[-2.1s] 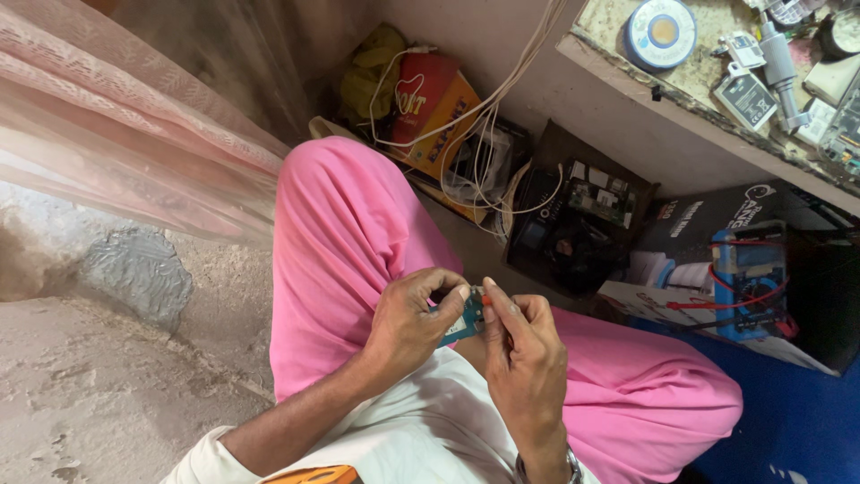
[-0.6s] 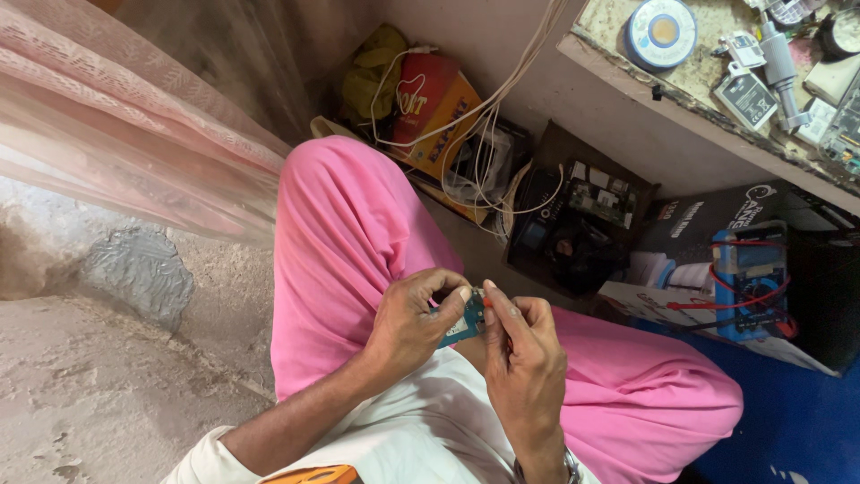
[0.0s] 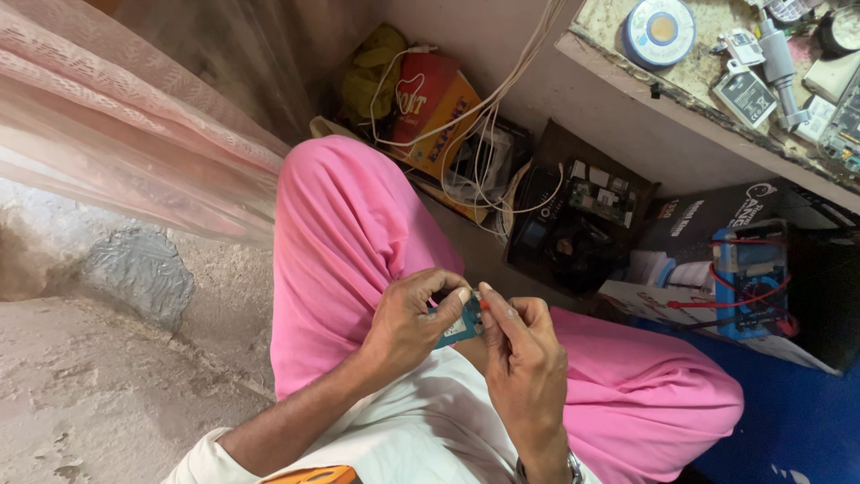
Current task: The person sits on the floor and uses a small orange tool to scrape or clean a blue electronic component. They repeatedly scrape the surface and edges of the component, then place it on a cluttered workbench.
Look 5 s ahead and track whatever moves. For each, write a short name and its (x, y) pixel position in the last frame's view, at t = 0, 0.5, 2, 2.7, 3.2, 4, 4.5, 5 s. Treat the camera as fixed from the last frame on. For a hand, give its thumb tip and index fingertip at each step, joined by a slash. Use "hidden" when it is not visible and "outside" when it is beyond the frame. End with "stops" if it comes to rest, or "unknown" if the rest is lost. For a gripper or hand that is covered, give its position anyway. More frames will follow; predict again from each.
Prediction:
blue circuit board: (461, 324) (460, 323) (456, 330) (458, 329) (458, 328) (457, 323) (446, 329) (459, 345)
small orange cutter: (484, 304) (484, 305) hidden (487, 309) (484, 310) (507, 318) stops
left hand: (466, 294)/(467, 289) (464, 295)/(466, 293) (462, 298)/(465, 300) (462, 298)/(464, 301) (462, 299)/(463, 300) (467, 304)/(464, 294) (471, 310)/(467, 298) (472, 317)/(474, 307)
right hand: (483, 314)/(483, 286) (482, 315)/(483, 286) (479, 321)/(482, 298) (485, 319)/(493, 294) (482, 318)/(489, 293) (474, 303)/(481, 303) (479, 305)/(489, 308) (486, 309)/(494, 313)

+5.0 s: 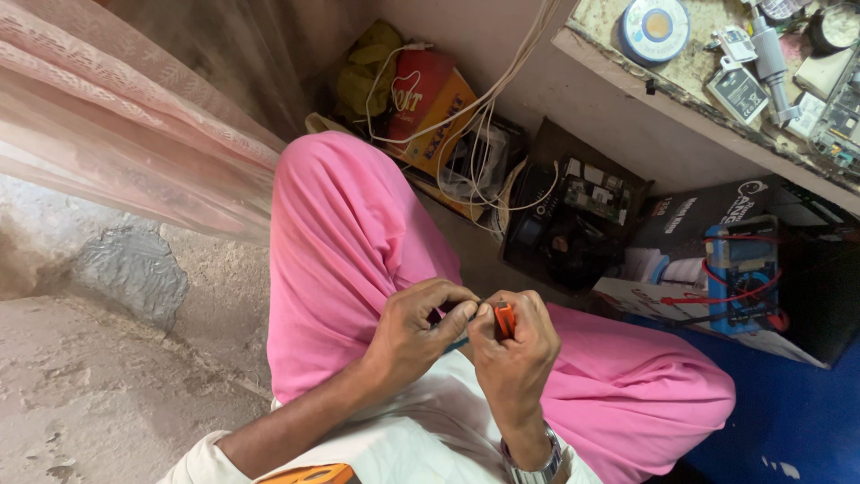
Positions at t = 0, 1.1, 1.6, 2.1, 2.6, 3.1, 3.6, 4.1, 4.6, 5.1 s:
blue circuit board: (457, 342) (447, 358) (454, 357) (459, 348) (456, 351) (459, 341) (462, 358) (459, 357) (458, 352) (464, 347)
small orange cutter: (504, 320) (503, 344) (527, 346) (537, 347) (508, 340) (514, 332) (512, 331) (516, 333) (527, 325) (529, 328)
left hand: (469, 313)/(471, 303) (461, 311)/(462, 321) (461, 307)/(467, 315) (465, 312)/(472, 307) (467, 311)/(469, 309) (472, 323)/(474, 311) (478, 329)/(480, 314) (469, 322)/(474, 315) (467, 313)/(475, 314) (472, 318)/(472, 303)
right hand: (483, 305)/(492, 309) (486, 327)/(494, 331) (511, 323)/(506, 315) (520, 322)/(515, 315) (483, 325)/(493, 315) (485, 316)/(491, 313) (491, 317)/(495, 318) (492, 329)/(499, 327) (497, 316)/(501, 298) (493, 318)/(490, 312)

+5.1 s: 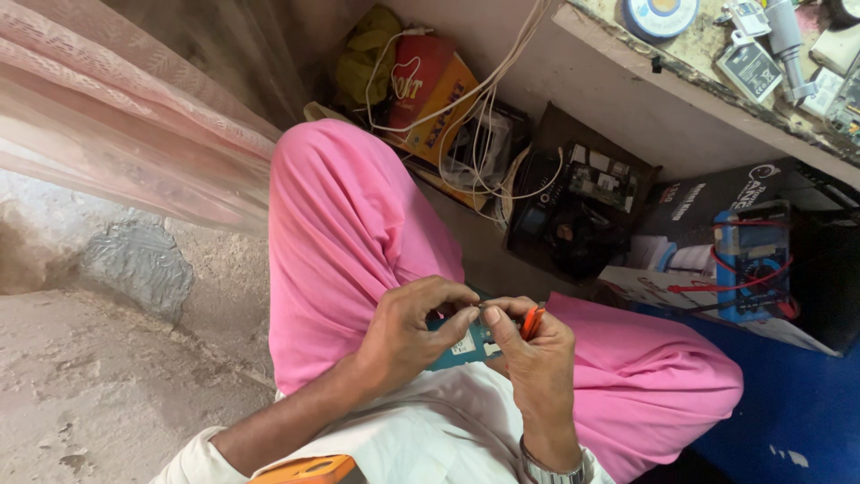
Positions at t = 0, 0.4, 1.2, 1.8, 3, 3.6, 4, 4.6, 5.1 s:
blue circuit board: (464, 344) (470, 345) (454, 348) (472, 343) (426, 248) (392, 246) (402, 248) (385, 246) (381, 247)
small orange cutter: (531, 323) (530, 327) (525, 336) (533, 325) (443, 304) (413, 304) (415, 302) (390, 290) (389, 291)
left hand: (471, 314)/(470, 299) (473, 318)/(467, 308) (470, 312)/(475, 313) (468, 314)/(474, 305) (406, 288)/(390, 271) (376, 289)/(362, 273) (381, 295)/(373, 276) (364, 281)/(363, 275) (363, 278)/(366, 280)
right hand: (494, 314)/(490, 308) (489, 314)/(485, 310) (497, 313)/(489, 311) (500, 314)/(510, 281) (408, 283)/(415, 266) (377, 285)/(384, 273) (389, 284)/(391, 273) (370, 283)/(372, 273) (372, 286)/(370, 276)

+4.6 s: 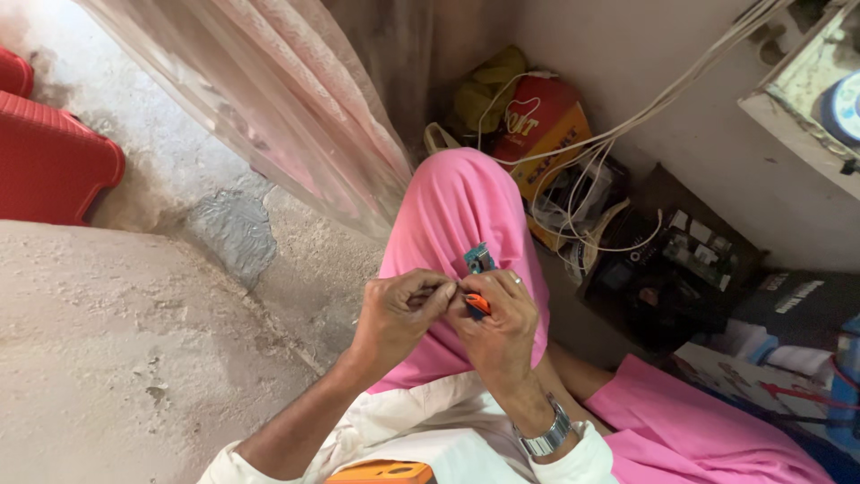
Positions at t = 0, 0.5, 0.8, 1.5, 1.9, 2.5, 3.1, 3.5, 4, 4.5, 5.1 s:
blue circuit board: (478, 262) (473, 262) (473, 263) (471, 265) (469, 267) (470, 264) (471, 264) (468, 263) (466, 287) (475, 292) (478, 293)
small orange cutter: (477, 304) (474, 304) (478, 303) (480, 303) (478, 302) (490, 304) (471, 308) (465, 307) (500, 295) (557, 297) (586, 302)
left hand: (449, 289)/(447, 283) (446, 286)/(447, 288) (446, 287)/(446, 287) (441, 286)/(444, 289) (442, 286)/(443, 286) (439, 286)/(443, 289) (440, 287)/(442, 290) (442, 291)/(440, 292) (436, 288)/(440, 290) (439, 288)/(439, 291) (454, 308)/(442, 299)
right hand: (457, 293)/(465, 285) (457, 296)/(462, 286) (458, 292)/(463, 285) (461, 299)/(464, 291) (466, 302)/(466, 292) (462, 299)/(462, 281) (457, 304)/(456, 291) (459, 305)/(456, 288) (475, 293)/(478, 293) (522, 299)/(527, 305) (558, 298)/(577, 305)

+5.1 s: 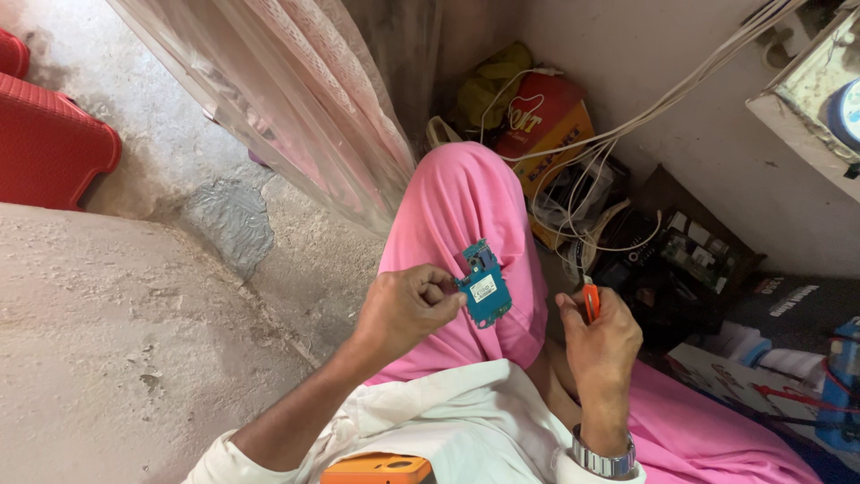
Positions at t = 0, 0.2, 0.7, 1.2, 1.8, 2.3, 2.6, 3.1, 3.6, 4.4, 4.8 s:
blue circuit board: (484, 286) (485, 288) (505, 322) (559, 371) (562, 374) (553, 374) stops
small orange cutter: (590, 301) (579, 306) (554, 316) (597, 386) (602, 392) (597, 395) (598, 396) (595, 391) stops
left hand: (459, 301)/(447, 291) (465, 295)/(455, 289) (486, 313)/(480, 316) (558, 342)/(557, 340) (566, 344)/(561, 341) (561, 320)/(558, 331) (558, 303)/(557, 328) (557, 333)/(555, 336) (543, 318)/(547, 328) (543, 328)/(541, 331) (538, 328)/(544, 333)
right hand: (562, 297)/(581, 304) (550, 299)/(570, 310) (518, 315)/(516, 292) (576, 358)/(563, 353) (580, 365)/(569, 364) (573, 364)/(565, 363) stops

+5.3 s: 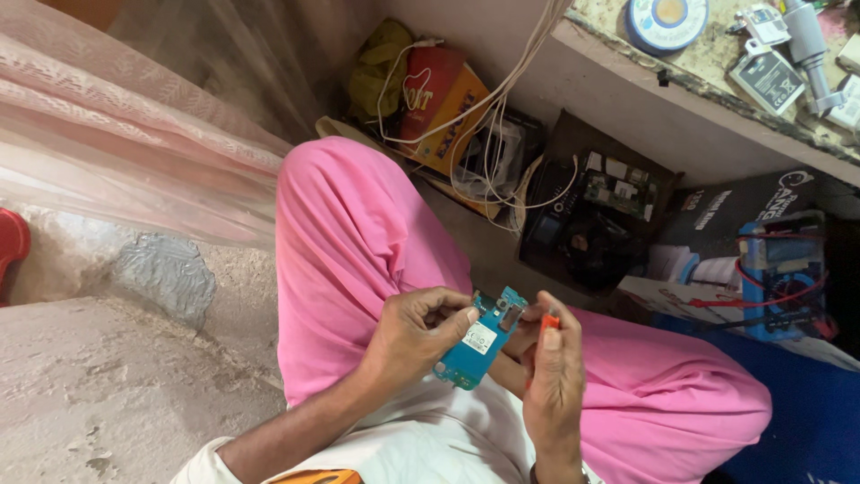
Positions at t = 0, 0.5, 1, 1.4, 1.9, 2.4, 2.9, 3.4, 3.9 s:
blue circuit board: (478, 342) (472, 351) stops
small orange cutter: (550, 324) (504, 318) hidden hidden hidden hidden hidden hidden hidden
right hand: (552, 329)/(540, 297) (502, 329)/(509, 304) (496, 331)/(498, 305) stops

